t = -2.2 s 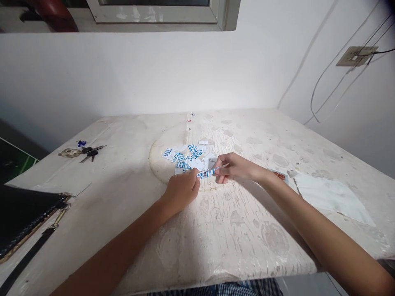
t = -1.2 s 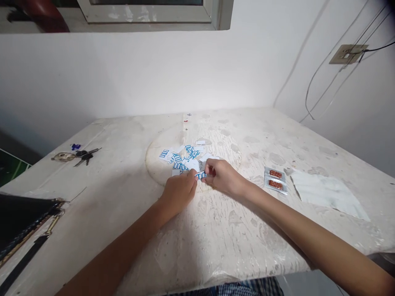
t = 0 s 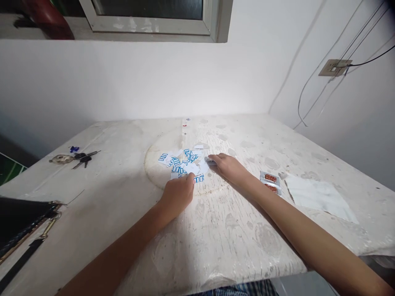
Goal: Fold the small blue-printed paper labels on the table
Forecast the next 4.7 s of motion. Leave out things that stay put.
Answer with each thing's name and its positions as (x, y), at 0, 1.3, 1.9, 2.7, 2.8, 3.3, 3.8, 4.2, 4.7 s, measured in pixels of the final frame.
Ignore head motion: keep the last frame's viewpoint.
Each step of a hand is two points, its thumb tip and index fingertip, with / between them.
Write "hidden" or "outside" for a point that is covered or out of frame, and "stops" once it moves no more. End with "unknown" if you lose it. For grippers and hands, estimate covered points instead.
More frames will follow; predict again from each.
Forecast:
blue-printed paper label: hidden hidden hidden hidden hidden (210, 161) (210, 160) (201, 180) hidden
right hand: (214, 165)/(209, 158) (210, 180)/(199, 170) (207, 182)/(197, 167) (207, 183)/(194, 175) (207, 183)/(195, 176) (212, 168)/(208, 163) (214, 164)/(208, 162) (209, 182)/(208, 186) (210, 173)/(206, 172)

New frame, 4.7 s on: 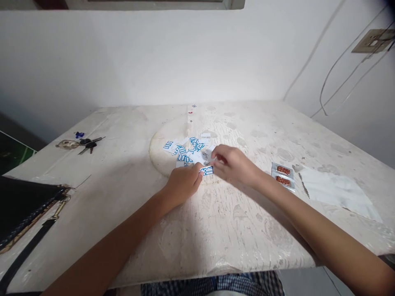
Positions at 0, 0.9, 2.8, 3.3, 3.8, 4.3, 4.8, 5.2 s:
right hand: (218, 161)/(213, 161) (217, 155)/(208, 155) (330, 128)/(313, 128) (210, 160)/(210, 161) (211, 168)/(215, 168) (213, 170)/(215, 173) (217, 159)/(207, 153) (220, 159)/(212, 156)

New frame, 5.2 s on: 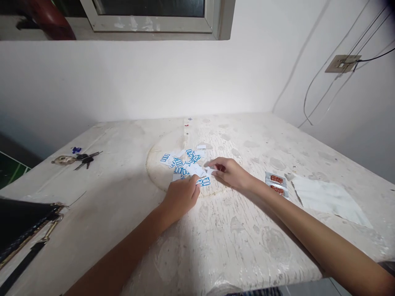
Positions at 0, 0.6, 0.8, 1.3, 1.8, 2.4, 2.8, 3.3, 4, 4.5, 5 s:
blue-printed paper label: (210, 171) (214, 215) (214, 215) (205, 182) hidden hidden hidden hidden hidden hidden hidden
blue-printed paper label: hidden hidden hidden hidden hidden hidden (213, 176) (216, 181) (214, 185) hidden hidden
right hand: (216, 171)/(209, 168) (214, 189)/(207, 189) (222, 213)/(213, 213) (215, 184)/(208, 186) (218, 169)/(208, 163) (218, 177)/(211, 173) (221, 182)/(213, 177) (225, 187)/(221, 184) (222, 183)/(215, 187) (208, 184)/(207, 186) (207, 183)/(205, 182)

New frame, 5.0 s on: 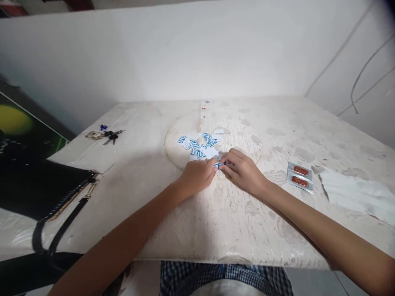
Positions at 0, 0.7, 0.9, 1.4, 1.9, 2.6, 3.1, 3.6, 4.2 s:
stack of blue-printed labels: (219, 165) (140, 115) (138, 124) (133, 124) (202, 145) (220, 166) (224, 164) (222, 169) (220, 165)
blue-printed paper label: (183, 141) (183, 141) (178, 141) (182, 142) (214, 137) hidden hidden hidden hidden
blue-printed paper label: hidden hidden hidden hidden hidden hidden (236, 153) (226, 168) hidden
left hand: (216, 169)/(213, 170) (146, 122)/(141, 127) (145, 129)/(141, 133) (139, 129)/(137, 131) (202, 149)/(200, 153) (214, 172)/(217, 170) (217, 165)/(216, 167) (217, 169)/(215, 170) (214, 169)/(217, 169)
right hand: (223, 165)/(221, 163) (200, 141)/(193, 138) (181, 145)/(175, 141) (186, 147)/(184, 146) (219, 140)/(214, 136) (230, 166)/(228, 168) (243, 160)/(228, 149) (234, 172)/(224, 169) (227, 166)/(228, 168)

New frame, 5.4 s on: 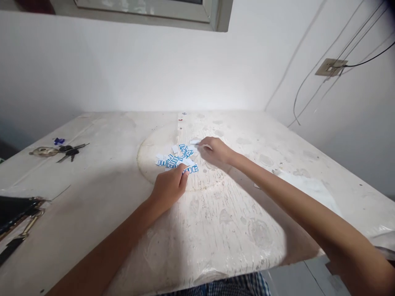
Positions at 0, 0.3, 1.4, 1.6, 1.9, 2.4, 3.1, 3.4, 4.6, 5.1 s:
stack of blue-printed labels: (191, 169) (195, 173) (199, 178) (200, 178) (200, 177) (199, 178) (200, 178) (202, 178) (200, 180) (197, 181)
blue-printed paper label: (195, 142) (192, 137) (221, 209) (216, 202) (210, 191) (202, 177) hidden hidden hidden hidden
blue-printed paper label: hidden hidden hidden hidden hidden hidden hidden (194, 152) (205, 173) (199, 180)
left hand: (186, 173)/(186, 172) (189, 176)/(190, 176) (195, 180)/(193, 181) (194, 180)/(194, 180) (195, 180)/(194, 181) (190, 185)/(195, 180) (196, 181)/(193, 184) (194, 181)/(193, 185) (196, 183)/(194, 183) (195, 184)/(193, 185)
right hand: (206, 149)/(199, 147) (196, 144)/(192, 141) (221, 187)/(213, 190) (221, 217)/(217, 207) (225, 212)/(217, 213) (210, 177)/(207, 180) (206, 180)/(198, 180) (201, 156)/(194, 155) (206, 172)/(206, 172) (204, 181)/(194, 179)

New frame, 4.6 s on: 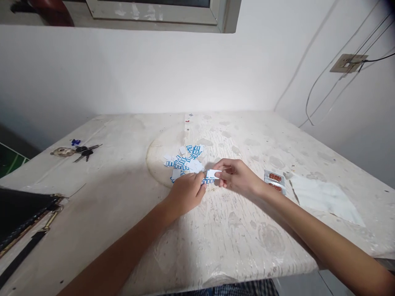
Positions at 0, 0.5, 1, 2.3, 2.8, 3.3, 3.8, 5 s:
blue-printed paper label: (213, 174) (207, 181) hidden hidden hidden hidden hidden hidden
blue-printed paper label: hidden hidden hidden hidden hidden (190, 150) (189, 149) (213, 164)
right hand: (215, 173)/(215, 173) (213, 182)/(203, 180) (219, 179)/(208, 173) (214, 182)/(211, 184) (215, 182)/(206, 176) (216, 163)/(211, 161) (197, 152)/(184, 147) (214, 163)/(214, 160)

